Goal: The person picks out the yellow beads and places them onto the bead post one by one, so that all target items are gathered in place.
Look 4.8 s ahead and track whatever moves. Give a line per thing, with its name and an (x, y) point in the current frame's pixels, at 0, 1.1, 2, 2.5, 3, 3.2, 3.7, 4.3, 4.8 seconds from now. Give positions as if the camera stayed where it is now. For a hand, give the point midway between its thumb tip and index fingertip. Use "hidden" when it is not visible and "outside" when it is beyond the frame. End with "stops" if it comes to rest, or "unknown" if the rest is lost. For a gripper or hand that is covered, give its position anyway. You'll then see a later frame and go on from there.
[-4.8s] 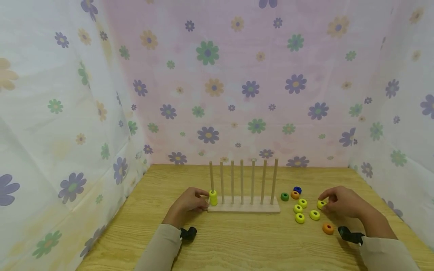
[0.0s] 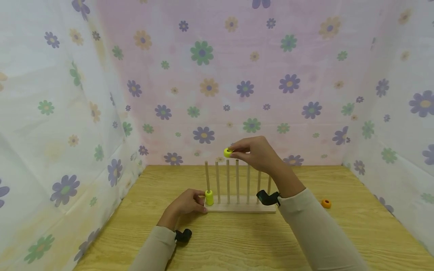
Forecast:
yellow wooden bead: (228, 152) (214, 157) (206, 160) (205, 160) (205, 161) (205, 161) (206, 162) (209, 190) (209, 190)
right hand: (234, 154) (219, 159) (212, 161) stops

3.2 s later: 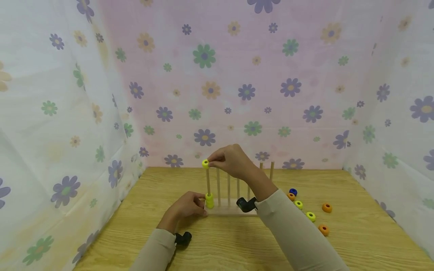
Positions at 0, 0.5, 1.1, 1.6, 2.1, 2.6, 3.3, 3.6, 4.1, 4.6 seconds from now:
yellow wooden bead: (205, 163) (206, 164) (209, 192) stops
right hand: (211, 165) (212, 165) (213, 166) (214, 164) (218, 165) (230, 167) (248, 174) (254, 178) (265, 183) (282, 186)

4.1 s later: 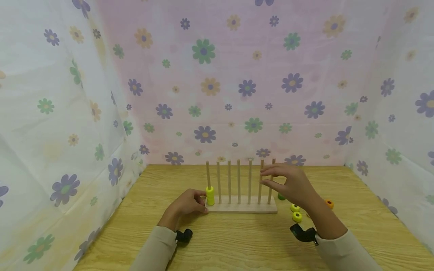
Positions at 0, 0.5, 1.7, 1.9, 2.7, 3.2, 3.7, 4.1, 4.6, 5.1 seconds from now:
yellow wooden bead: (312, 214) (312, 214) (312, 214) (312, 214) (311, 214) (311, 211) (310, 209) (308, 206) (307, 201) (304, 190)
right hand: (266, 181) (283, 183) (311, 203) (313, 206) (312, 214) (314, 212) (313, 210) (312, 207) (310, 203) (307, 191)

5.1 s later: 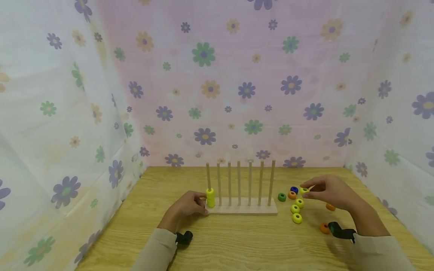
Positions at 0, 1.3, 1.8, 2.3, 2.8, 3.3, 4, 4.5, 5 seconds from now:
yellow wooden bead: (304, 190) (289, 166) (282, 159) (271, 158) (259, 157) (245, 158) (232, 160) (222, 160) (214, 161)
right hand: (306, 192) (292, 166) (285, 160) (275, 158) (261, 158) (249, 159) (236, 161) (226, 162) (218, 163)

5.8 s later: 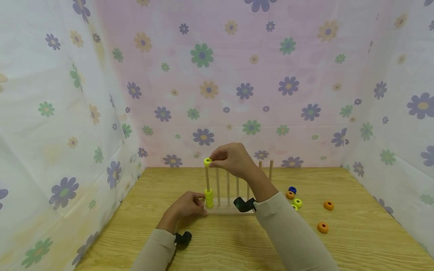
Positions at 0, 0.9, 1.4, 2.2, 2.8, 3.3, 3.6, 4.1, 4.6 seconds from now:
yellow wooden bead: (207, 162) (206, 163) (206, 163) (206, 166) (208, 188) stops
right hand: (212, 164) (211, 165) (211, 166) (211, 168) (212, 167) (212, 165) (215, 164) (222, 166) (237, 172)

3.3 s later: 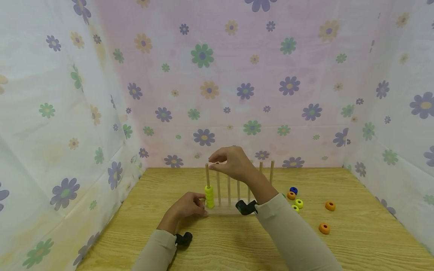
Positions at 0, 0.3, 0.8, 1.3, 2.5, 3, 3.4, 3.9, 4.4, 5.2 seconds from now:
right hand: (213, 166) (215, 165) (223, 166) (237, 173) (280, 186) (292, 190) (298, 194) (301, 199) (301, 203) (300, 207)

